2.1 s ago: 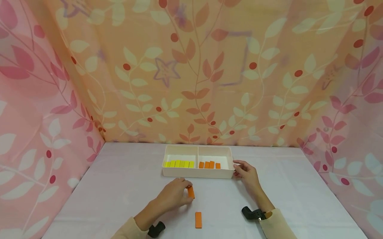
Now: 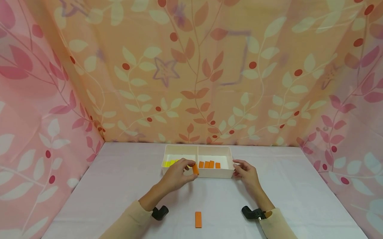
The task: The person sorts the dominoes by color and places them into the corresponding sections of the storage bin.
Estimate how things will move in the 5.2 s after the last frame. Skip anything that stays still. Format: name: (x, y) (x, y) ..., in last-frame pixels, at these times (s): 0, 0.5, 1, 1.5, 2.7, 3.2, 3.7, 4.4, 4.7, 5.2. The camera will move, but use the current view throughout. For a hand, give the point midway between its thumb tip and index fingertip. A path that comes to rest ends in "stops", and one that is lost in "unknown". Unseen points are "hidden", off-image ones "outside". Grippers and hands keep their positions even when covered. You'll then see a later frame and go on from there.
orange domino: (196, 170) (198, 164) (203, 160) (209, 158) (221, 163) (223, 164) (221, 166) stops
left hand: (196, 171) (198, 165) (204, 161) (210, 160) (222, 165) (223, 166) (221, 166) (218, 165) (216, 169) (215, 184)

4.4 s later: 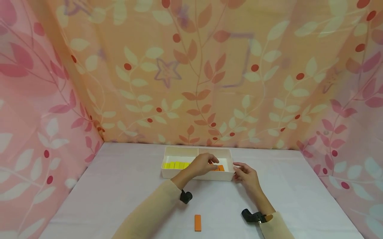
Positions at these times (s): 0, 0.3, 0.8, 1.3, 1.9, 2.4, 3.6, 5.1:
orange domino: (197, 222) (197, 222) (197, 222) (197, 222) (197, 222) (198, 223) (199, 225) (200, 192)
left hand: (218, 167) (216, 171) (216, 186) (211, 206) (203, 223) (198, 227) (198, 225) (200, 195)

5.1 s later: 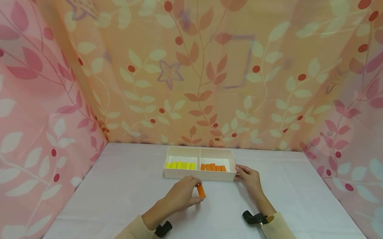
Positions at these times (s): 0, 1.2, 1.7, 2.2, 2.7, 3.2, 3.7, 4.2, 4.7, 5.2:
orange domino: (201, 191) (203, 173) (204, 171) (205, 167) (209, 164) (216, 163) (218, 163) (223, 163) (226, 164) (227, 166)
left hand: (201, 194) (205, 175) (205, 173) (207, 169) (210, 166) (217, 165) (219, 165) (223, 166) (227, 167) (228, 169)

